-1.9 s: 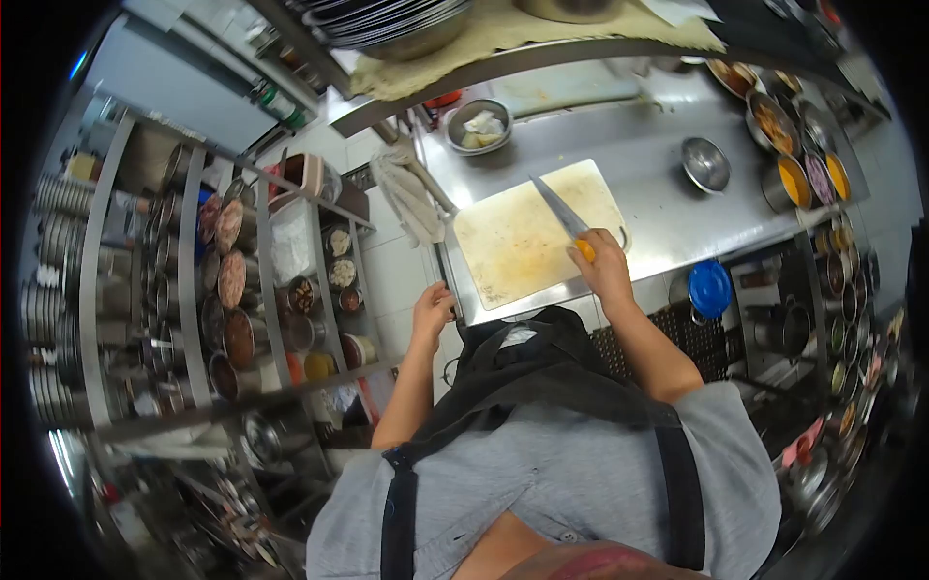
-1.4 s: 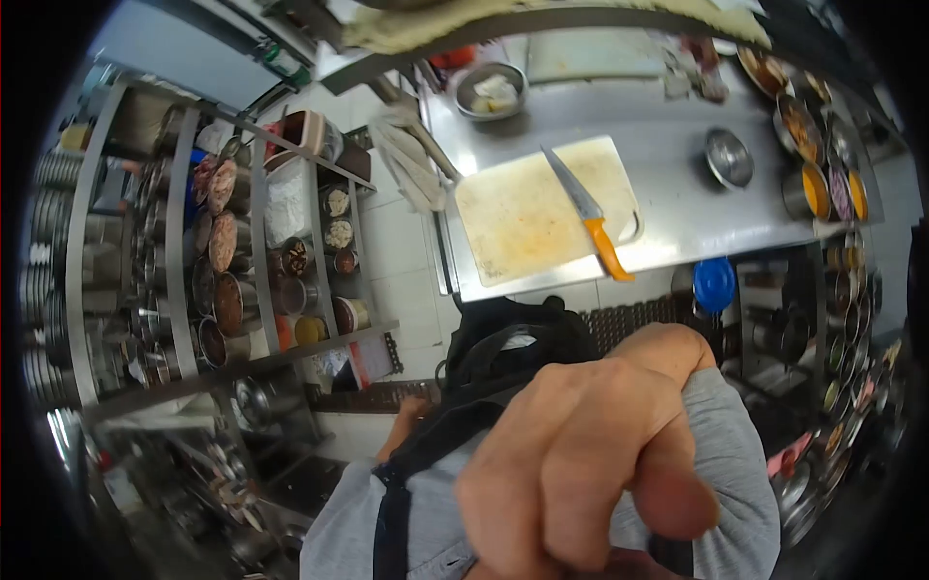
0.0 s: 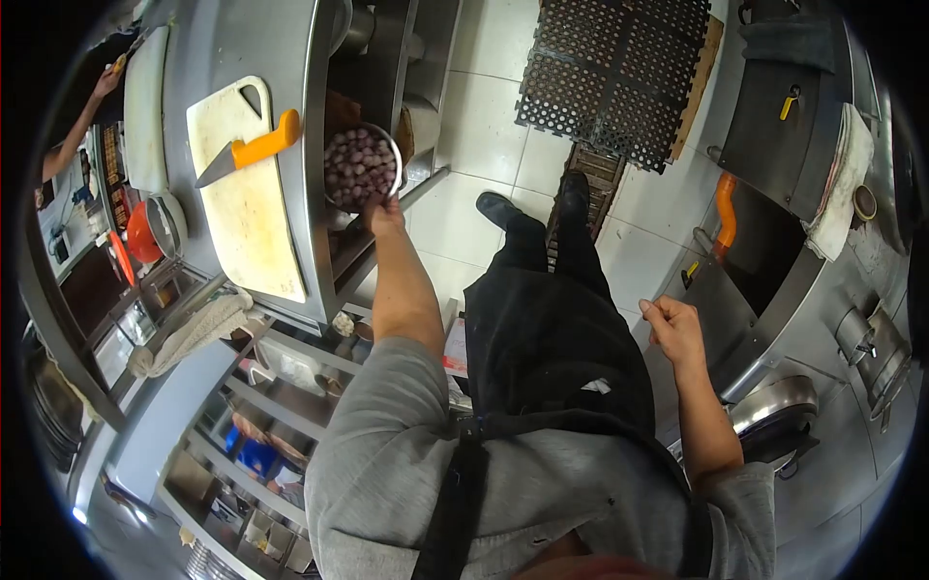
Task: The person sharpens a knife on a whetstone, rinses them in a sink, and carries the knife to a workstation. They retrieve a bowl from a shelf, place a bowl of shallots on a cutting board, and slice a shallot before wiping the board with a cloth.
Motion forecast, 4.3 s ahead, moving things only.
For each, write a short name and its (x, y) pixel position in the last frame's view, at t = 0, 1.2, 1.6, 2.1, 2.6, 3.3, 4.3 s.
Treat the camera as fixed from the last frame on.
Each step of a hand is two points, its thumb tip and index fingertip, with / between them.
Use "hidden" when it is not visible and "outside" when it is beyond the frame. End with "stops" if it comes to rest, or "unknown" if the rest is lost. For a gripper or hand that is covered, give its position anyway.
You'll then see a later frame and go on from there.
orange-handled knife: (247, 151) (247, 151) (247, 151) (247, 151) (247, 151) (247, 104) (250, 126)
white cutting board: (244, 188) (244, 188) (294, 160) (306, 135) (293, 124) (303, 114) (303, 114)
steel bowl of peeled shallots: (360, 167) (208, 247) (205, 251) (193, 242) stops
left hand: (376, 187)/(371, 180) (228, 284)/(227, 270) (223, 287)/(223, 274) (213, 273)/(213, 265) (225, 277)/(228, 272) (165, 243)/(159, 235) (236, 169)/(220, 169)
right hand: (641, 301)/(650, 321) (219, 182)/(223, 168) (262, 79)/(258, 67) (279, 35)/(278, 29) (251, 51)/(236, 31) (263, 116)/(263, 87) (253, 124)/(275, 108)

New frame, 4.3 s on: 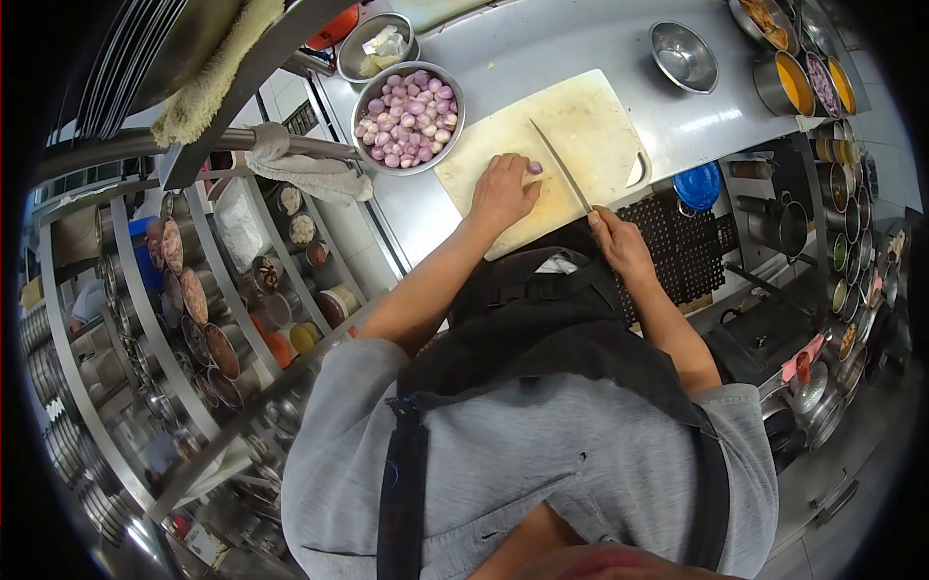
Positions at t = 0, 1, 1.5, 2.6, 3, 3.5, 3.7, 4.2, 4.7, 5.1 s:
orange-handled knife: (569, 178) (553, 170) (542, 164) (526, 152) (547, 154) (552, 168) (535, 151) (531, 147) (565, 142) (556, 154)
single peeled shallot: (534, 167) (538, 173) (538, 172) (539, 171) (541, 168) (542, 165) (544, 165) (544, 165) (520, 178) (502, 189)
left hand: (534, 178)/(528, 161) (530, 169)/(534, 167) (530, 169)/(534, 166) (531, 170)/(532, 166) (534, 166)/(534, 162) (537, 163)/(537, 158) (538, 162)/(538, 158) (537, 162)/(537, 158) (548, 147)/(546, 141) (514, 171)/(515, 164)
right hand: (594, 212)/(595, 207) (579, 202)/(581, 198) (570, 194)/(572, 190) (556, 180)/(560, 177) (578, 183)/(580, 180) (583, 199)/(585, 193) (565, 179)/(567, 173) (561, 176)/(563, 172) (590, 176)/(592, 173) (580, 187)/(582, 183)

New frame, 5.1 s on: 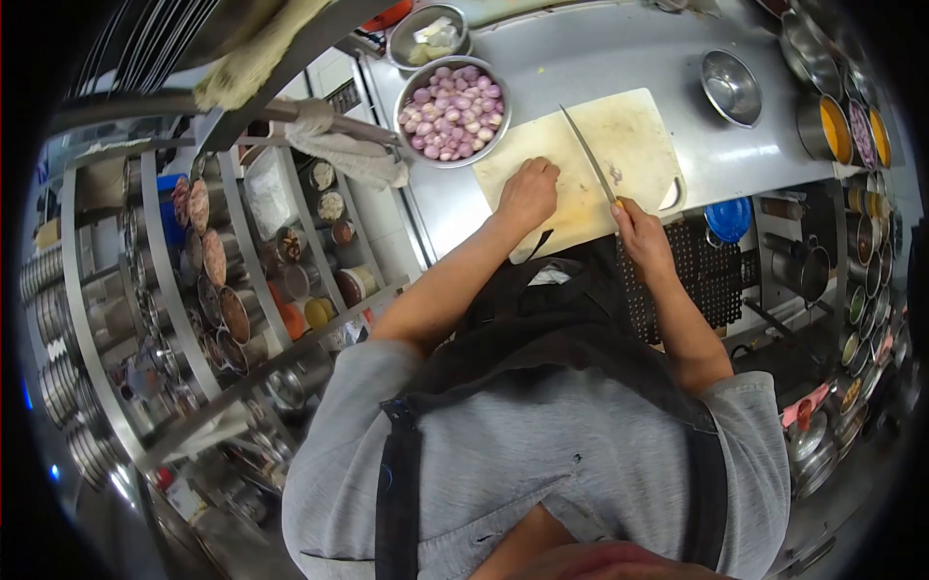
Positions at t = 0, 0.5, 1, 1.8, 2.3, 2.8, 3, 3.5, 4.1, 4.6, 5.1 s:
orange-handled knife: (595, 168) (552, 214) (544, 216) (521, 205) (523, 203) (519, 207) (527, 203) stops
single peeled shallot: (538, 195) (513, 206) (512, 206) (511, 206) (511, 206) (510, 208) (511, 206) stops
left hand: (551, 179)/(554, 172) (516, 208)/(510, 197) stops
right hand: (615, 204)/(617, 201) (583, 245)/(588, 235) (581, 239)/(584, 228) (558, 219)/(559, 209) (558, 218)/(561, 211) (554, 217)/(558, 214) (563, 214)/(565, 209) stops

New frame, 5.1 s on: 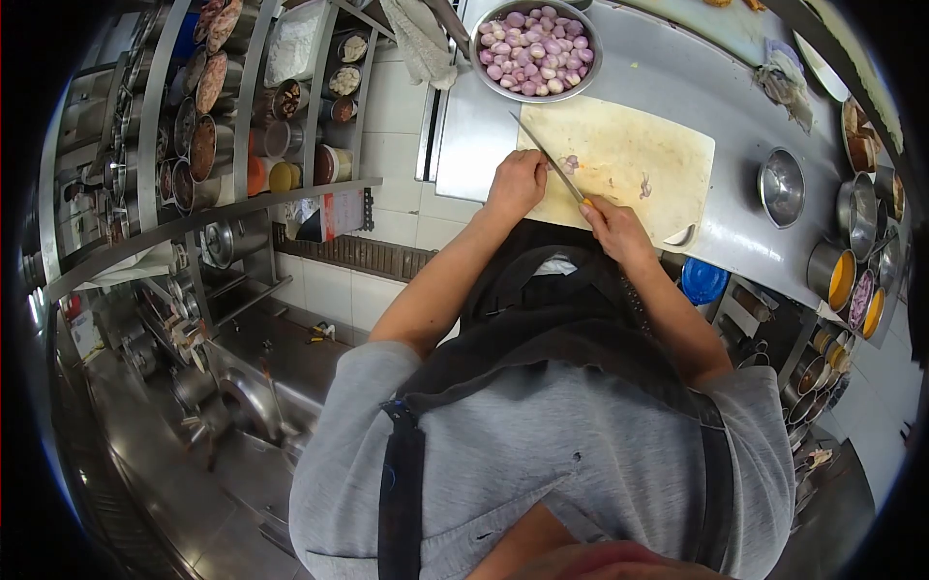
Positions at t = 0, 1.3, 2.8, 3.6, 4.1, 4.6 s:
orange-handled knife: (559, 171) (557, 170) (605, 195) (669, 168) (666, 147) (666, 147)
left hand: (542, 162)/(543, 160) (542, 162)/(543, 160) (602, 217)/(619, 191) (549, 155)/(563, 130) (408, 256)/(403, 246) (436, 260)/(434, 271)
right hand: (584, 202)/(585, 198) (581, 203)/(582, 200) (638, 235)/(644, 205) (692, 218)/(704, 203) (658, 175)/(665, 183) (512, 209)/(542, 218)

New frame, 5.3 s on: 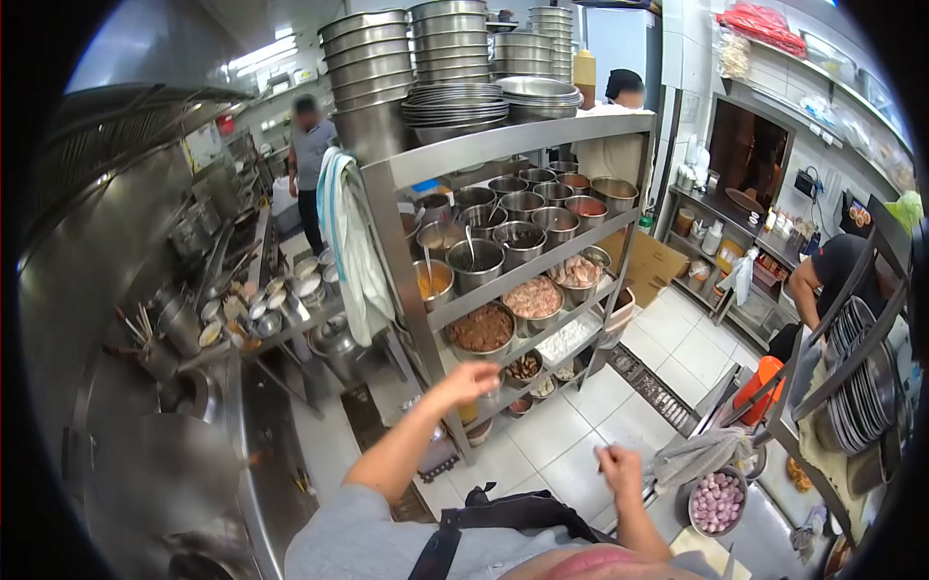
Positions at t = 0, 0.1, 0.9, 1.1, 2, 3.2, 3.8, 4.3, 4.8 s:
stack of steel bowls and colanders: (537, 96) (537, 96) (532, 97) (529, 95) (533, 13) (538, 104) (536, 103) (534, 102) (545, 103)
empty steel mixing bowl: hidden hidden hidden hidden (540, 97) (670, 218) (652, 263) (625, 323) (694, 270)
left hand: (498, 380)/(497, 364) (504, 316)/(509, 296) (501, 90)/(494, 91) (496, 85)/(489, 83) outside (570, 31)/(554, 26) unknown
right hand: (598, 445)/(600, 456) (606, 400)/(609, 406) (610, 178)/(612, 174) (611, 124)/(617, 111) (551, 100)/(557, 100) (674, 267)/(706, 257) unknown

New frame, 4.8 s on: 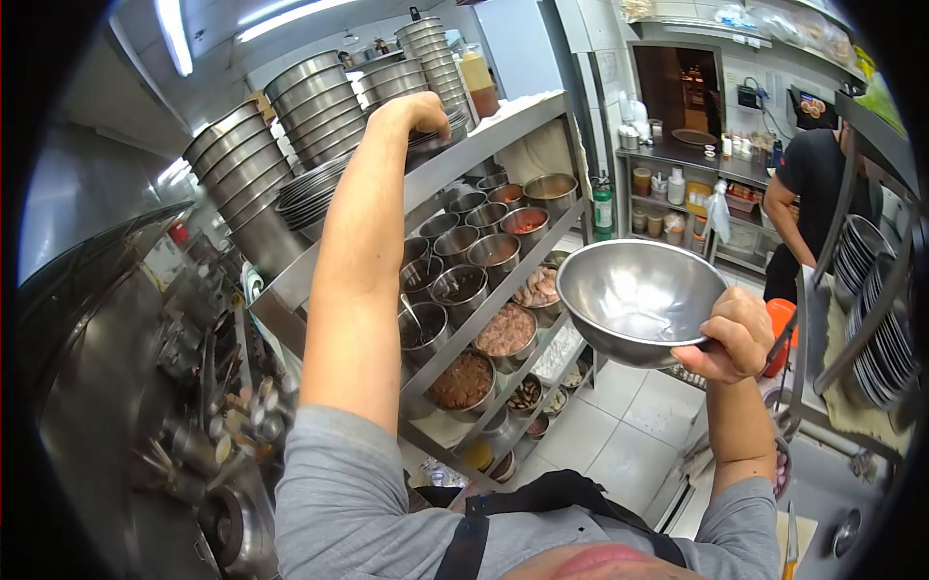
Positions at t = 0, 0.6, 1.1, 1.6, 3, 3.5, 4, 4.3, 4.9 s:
stack of steel bowls and colanders: (433, 133) (434, 135) (427, 129) (405, 101) hidden hidden (409, 58) (469, 65) (465, 95)
empty steel mixing bowl: (643, 300) (603, 269) (581, 252) (521, 136) hidden hidden (465, 107) stops
left hand: (442, 136)/(435, 123) (449, 129)/(447, 124) (440, 93)/(428, 93) (397, 58)/(383, 56) unknown
right hand: (662, 350)/(705, 325) (624, 284)/(655, 265) (601, 259)/(628, 241) (529, 133)/(569, 125) unknown

